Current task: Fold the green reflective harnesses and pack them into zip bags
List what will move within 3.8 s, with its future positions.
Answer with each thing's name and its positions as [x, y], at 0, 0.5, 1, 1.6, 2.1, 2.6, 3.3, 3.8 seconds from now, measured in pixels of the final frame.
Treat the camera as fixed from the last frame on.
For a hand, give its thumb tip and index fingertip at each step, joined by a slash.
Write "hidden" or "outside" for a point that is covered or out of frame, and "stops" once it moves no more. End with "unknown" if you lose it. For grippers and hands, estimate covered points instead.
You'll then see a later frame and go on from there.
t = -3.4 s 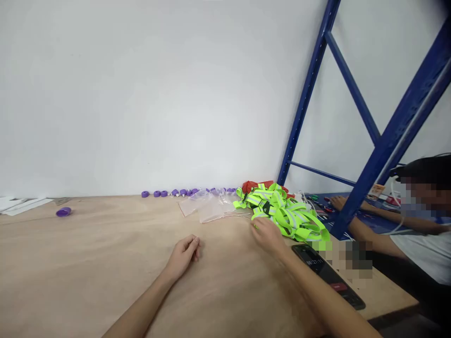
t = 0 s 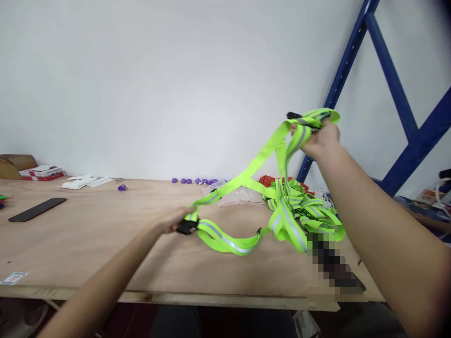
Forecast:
green reflective harness: [271, 183] [241, 221] [227, 232] [224, 229] [216, 223] [212, 220] [216, 227] [217, 228]
right hand: [320, 120]/[304, 119] [191, 175]/[193, 169] [202, 218]/[194, 210] [242, 217]/[239, 218] [243, 221]/[242, 212] [242, 222]/[243, 219] [243, 222]/[243, 217] [276, 245]/[273, 234]

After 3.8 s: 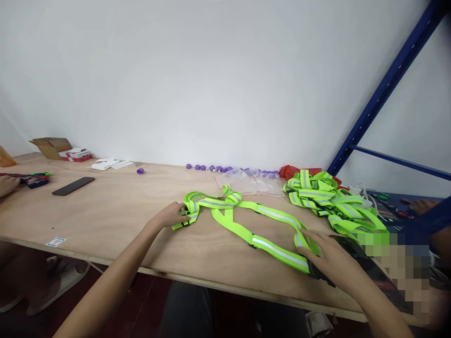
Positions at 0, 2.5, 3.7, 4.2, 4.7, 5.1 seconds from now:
green reflective harness: [231, 218] [221, 227] [233, 226] [224, 230] [222, 232] [224, 235]
left hand: [190, 217]/[189, 213] [161, 202]/[162, 195] [212, 248]/[216, 240] [133, 207]/[130, 210] [235, 280]/[236, 256] [244, 287]/[241, 259]
right hand: [298, 243]/[294, 230] [286, 251]/[284, 231] [222, 250]/[216, 234] [254, 253]/[253, 231] unknown

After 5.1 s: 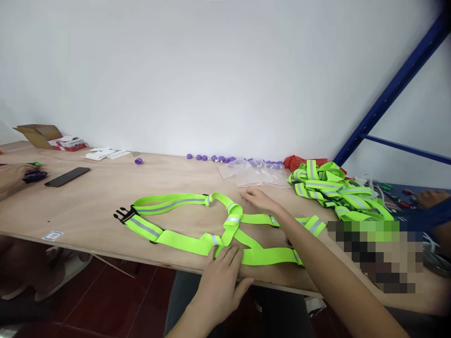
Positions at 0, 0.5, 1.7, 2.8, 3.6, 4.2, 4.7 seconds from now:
green reflective harness: [231, 227] [232, 228] [226, 219] [235, 220] [235, 222] [235, 216] [235, 214]
left hand: [254, 280]/[250, 251] [252, 273]/[250, 250] [212, 206]/[217, 203] [216, 190]/[226, 186] [234, 205]/[238, 206] [226, 172]/[224, 173] [196, 158]/[199, 156]
right hand: [241, 198]/[242, 199] [236, 218]/[235, 214] [266, 263]/[256, 250] [245, 239]/[242, 233] [247, 239]/[243, 236] stops

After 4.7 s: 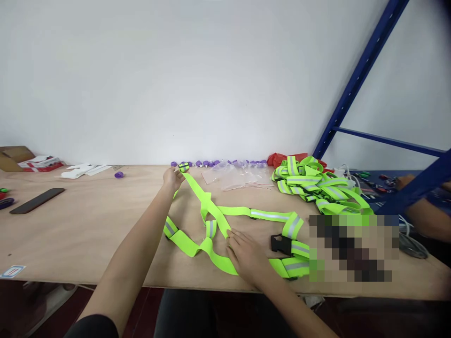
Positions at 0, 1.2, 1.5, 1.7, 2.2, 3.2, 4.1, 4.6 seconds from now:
left hand: [176, 167]/[179, 164] [168, 183]/[167, 182] [151, 191]/[147, 189] [150, 193]/[145, 188] [186, 200]/[183, 195] [176, 189]/[176, 185] [221, 225]/[220, 222] [215, 228]/[221, 213]
right hand: [229, 246]/[225, 245] [223, 234]/[226, 238] [230, 235]/[227, 232] [230, 235]/[226, 230] [231, 235]/[226, 232] [240, 220]/[237, 219] [229, 203]/[227, 199] unknown

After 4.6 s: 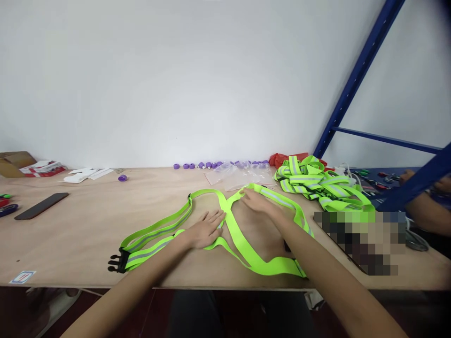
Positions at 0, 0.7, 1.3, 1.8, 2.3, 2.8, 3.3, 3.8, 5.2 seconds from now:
green reflective harness: [230, 223] [225, 230] [229, 227] [230, 230] [229, 230] [230, 229] [229, 230] [231, 230] [250, 236]
left hand: [223, 228]/[227, 214] [212, 246]/[218, 228] [209, 256]/[219, 245] [214, 254]/[226, 240] [205, 253]/[216, 240] [229, 290]/[233, 250] [124, 246]/[109, 242] [117, 242]/[123, 241] [248, 259]/[244, 240]

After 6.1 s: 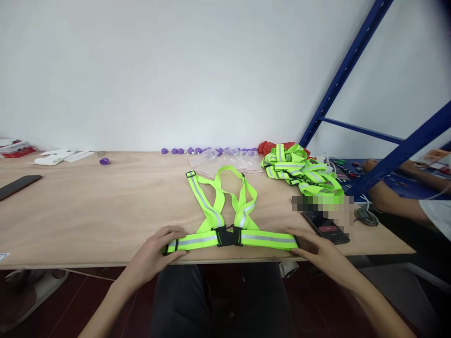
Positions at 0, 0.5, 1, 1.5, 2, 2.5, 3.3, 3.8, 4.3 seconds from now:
green reflective harness: [227, 216] [227, 210] [226, 216] [227, 214] [224, 212] [218, 215] [226, 217] [220, 215] [218, 218]
left hand: [184, 250]/[189, 236] [180, 237]/[184, 223] [173, 253]/[180, 231] [217, 207]/[221, 205] [262, 271]/[262, 235] [236, 258]/[238, 222] [255, 262]/[252, 237] [261, 266]/[251, 232] [174, 264]/[178, 241]
right hand: [292, 247]/[285, 231] [288, 224]/[283, 215] [287, 246]/[278, 233] [259, 185]/[254, 182] [235, 183]/[231, 179] [235, 182]/[235, 177] [214, 172]/[210, 165] [198, 177]/[197, 175] [231, 231]/[223, 225]

